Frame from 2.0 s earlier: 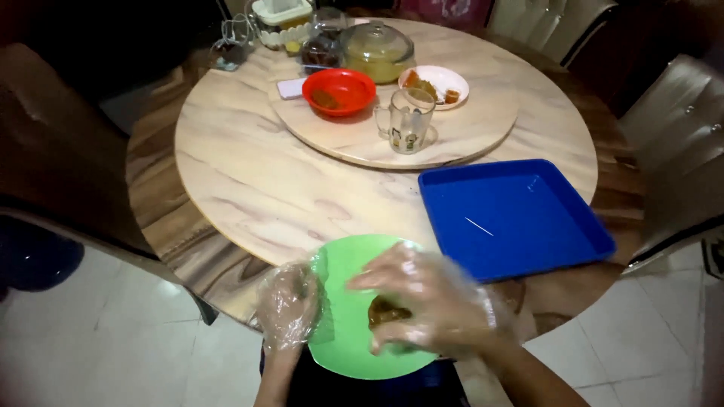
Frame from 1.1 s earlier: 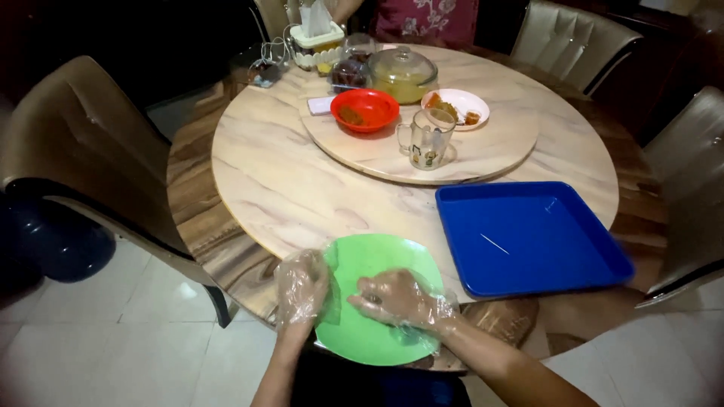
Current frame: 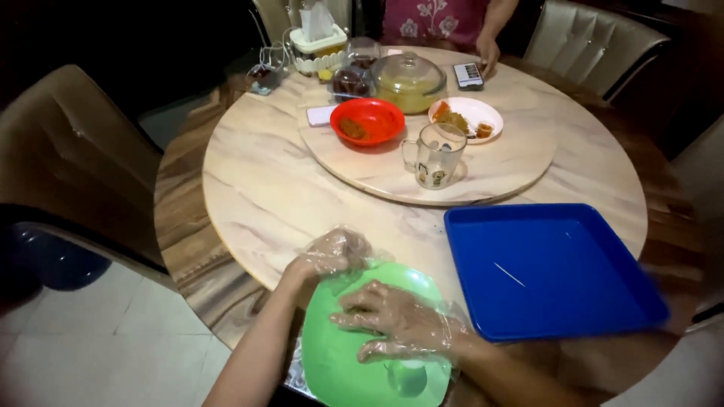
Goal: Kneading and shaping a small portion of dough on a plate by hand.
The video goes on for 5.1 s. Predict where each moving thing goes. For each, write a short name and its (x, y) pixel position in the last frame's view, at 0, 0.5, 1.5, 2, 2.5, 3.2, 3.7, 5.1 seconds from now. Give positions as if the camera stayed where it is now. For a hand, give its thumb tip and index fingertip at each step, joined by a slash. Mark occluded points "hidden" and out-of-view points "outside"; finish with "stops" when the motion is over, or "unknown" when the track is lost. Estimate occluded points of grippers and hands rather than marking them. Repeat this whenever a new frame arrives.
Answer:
brown dough ball: (358, 311) hidden hidden hidden hidden hidden hidden (389, 320)
left hand: (354, 267)/(363, 265) (355, 268)/(370, 259) (373, 267)/(372, 265) (369, 268)/(374, 264) (363, 271)/(375, 264) (377, 268)/(376, 264) stops
right hand: (358, 358)/(334, 319) (353, 356)/(357, 337) (355, 359)/(352, 334) (352, 359)/(372, 344) (360, 342)/(357, 306) (354, 347)/(360, 340) (364, 327)/(390, 343) (362, 336)/(378, 320)

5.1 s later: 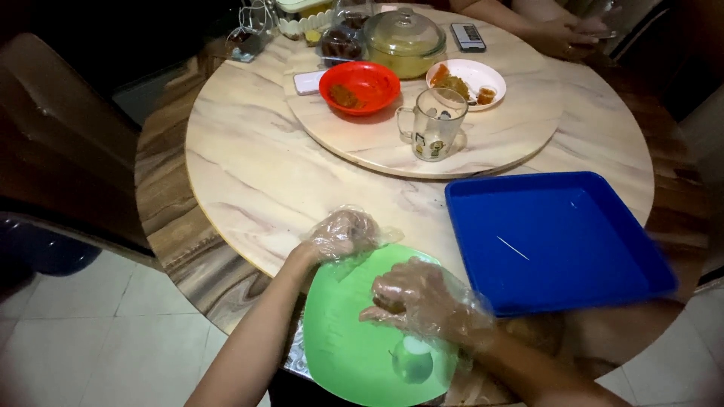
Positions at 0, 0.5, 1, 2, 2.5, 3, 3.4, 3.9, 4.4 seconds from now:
brown dough ball: (389, 301) (378, 332) hidden hidden (377, 337) (368, 325) (359, 315) (365, 321) hidden
right hand: (361, 318)/(378, 300) (372, 362)/(370, 352) (359, 335)/(361, 330) (357, 343)/(368, 322) (355, 338)/(360, 323) (359, 324)/(377, 324) (357, 366)/(350, 334) (346, 356)/(342, 321) (332, 342)/(355, 329)

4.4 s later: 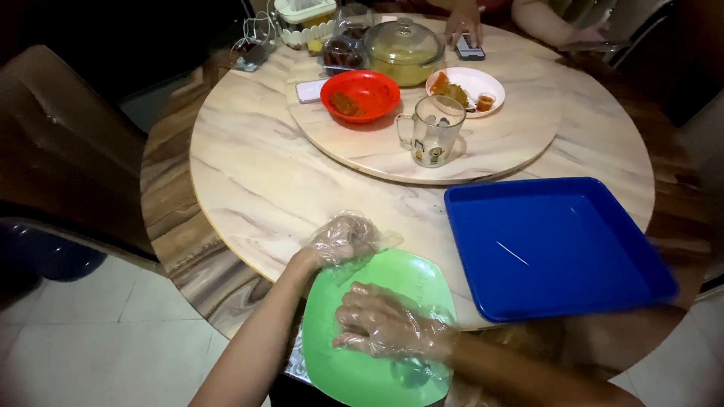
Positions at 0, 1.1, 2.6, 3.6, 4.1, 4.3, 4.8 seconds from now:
right hand: (332, 346)/(355, 333) (336, 362)/(342, 328) (338, 355)/(353, 336) (339, 357)/(355, 326) (346, 338)/(358, 336) (352, 338)/(364, 340) (347, 343)/(364, 326)

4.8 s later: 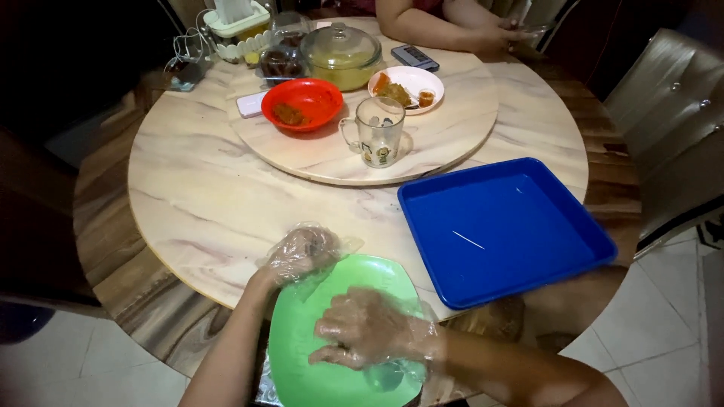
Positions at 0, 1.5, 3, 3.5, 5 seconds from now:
brown dough ball: hidden (341, 307) (324, 329) hidden hidden
right hand: (311, 358)/(328, 338) (346, 347)/(310, 303) (323, 375)/(302, 341) (309, 354)/(326, 341) (312, 349)/(328, 338)

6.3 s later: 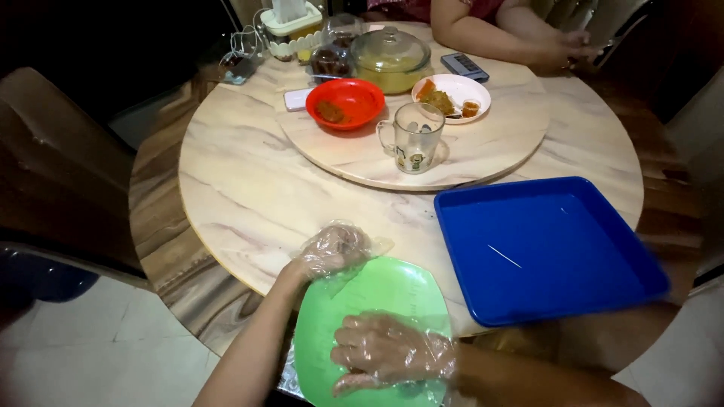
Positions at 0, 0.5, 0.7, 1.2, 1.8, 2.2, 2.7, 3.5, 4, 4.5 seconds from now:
right hand: (333, 394)/(345, 360) (337, 354)/(349, 338) (335, 356)/(348, 328) (334, 340)/(350, 318) (335, 329)/(362, 319) (335, 342)/(362, 334) (327, 358)/(336, 327) (332, 341)/(341, 332) (327, 387)/(342, 358) (340, 339)/(362, 349)

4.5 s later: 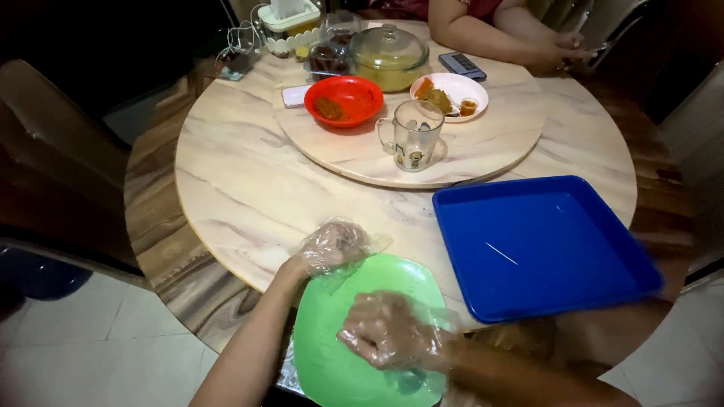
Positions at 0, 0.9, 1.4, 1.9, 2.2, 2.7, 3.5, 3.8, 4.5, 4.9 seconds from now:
brown dough ball: hidden hidden (362, 335) (363, 341) (364, 344) (350, 333) (356, 333) (359, 331) (380, 313) (389, 318)
left hand: (368, 253)/(363, 251) (366, 253)/(360, 255) (366, 253)/(363, 254) (365, 253)/(361, 254) (366, 253)/(359, 258) (371, 253)/(360, 256) (366, 251)/(361, 254) (368, 251)/(361, 255) (403, 342)/(399, 308) (410, 333)/(394, 326)
right hand: (340, 335)/(361, 345) (335, 368)/(363, 353) (333, 367)/(354, 328) (331, 365)/(350, 332) (333, 350)/(364, 348) (331, 356)/(341, 324) (332, 358)/(350, 330) (350, 361)/(346, 320) outside (680, 247)/(674, 239)

